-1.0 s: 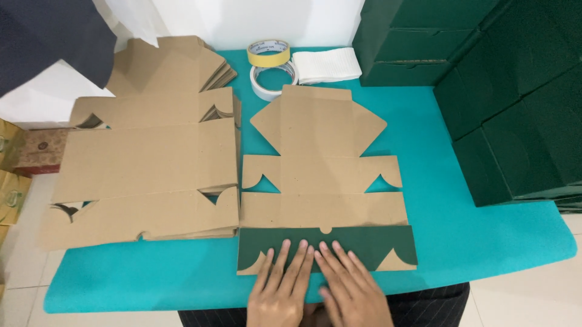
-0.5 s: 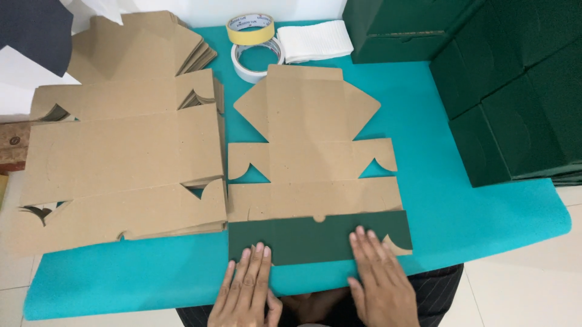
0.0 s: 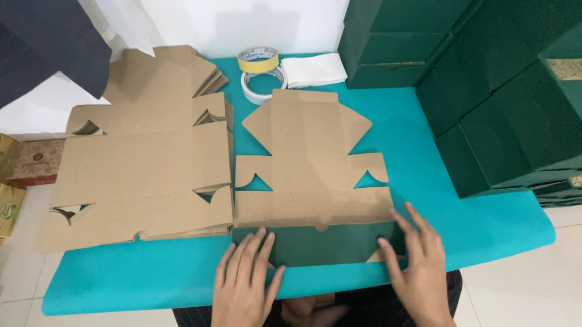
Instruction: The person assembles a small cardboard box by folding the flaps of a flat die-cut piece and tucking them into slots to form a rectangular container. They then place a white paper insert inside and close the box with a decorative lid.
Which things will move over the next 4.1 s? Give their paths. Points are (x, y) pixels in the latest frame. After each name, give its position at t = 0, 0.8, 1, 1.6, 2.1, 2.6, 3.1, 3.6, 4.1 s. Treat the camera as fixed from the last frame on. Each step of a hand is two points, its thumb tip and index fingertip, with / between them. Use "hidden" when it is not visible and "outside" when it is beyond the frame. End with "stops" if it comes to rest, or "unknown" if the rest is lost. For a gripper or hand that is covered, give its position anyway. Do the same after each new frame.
brown and green die-cut cardboard box blank: (314, 193) (314, 170) stops
left hand: (285, 268)/(273, 237) (344, 296)/(336, 259) (370, 299)/(366, 248) (354, 301)/(330, 251) (340, 299)/(319, 257) (276, 300)/(223, 274) (335, 296)/(300, 249) (328, 303)/(307, 254) (332, 270)/(320, 239)
right hand: (381, 246)/(391, 214) (432, 259)/(423, 245) (426, 267)/(436, 240) (358, 282)/(358, 249) (339, 290)/(349, 248) (342, 284)/(348, 256) (337, 289)/(349, 252) (347, 289)/(345, 260) (392, 231)/(405, 203)

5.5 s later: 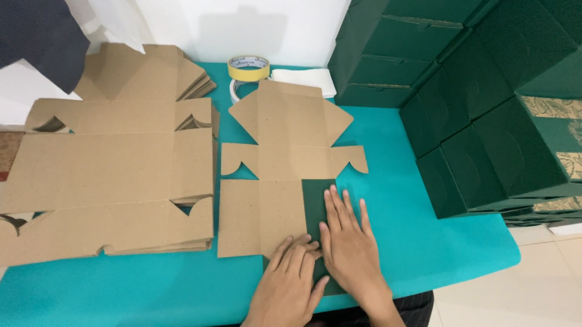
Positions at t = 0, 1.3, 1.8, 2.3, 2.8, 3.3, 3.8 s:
brown and green die-cut cardboard box blank: (296, 183) (299, 183) (301, 183) (301, 182) (310, 178) (318, 209) (307, 211)
left hand: (329, 277)/(321, 252) (303, 256)/(270, 210) (306, 232)/(271, 189) (316, 297)/(278, 250) (274, 288)/(281, 262) (190, 207)/(192, 205) (218, 270)/(213, 263)
right hand: (320, 226)/(326, 192) (324, 252)/(330, 217) (324, 253)/(329, 217) (321, 263)/(332, 228) (331, 286)/(345, 261) outside/(320, 306) (337, 311)/(337, 266)

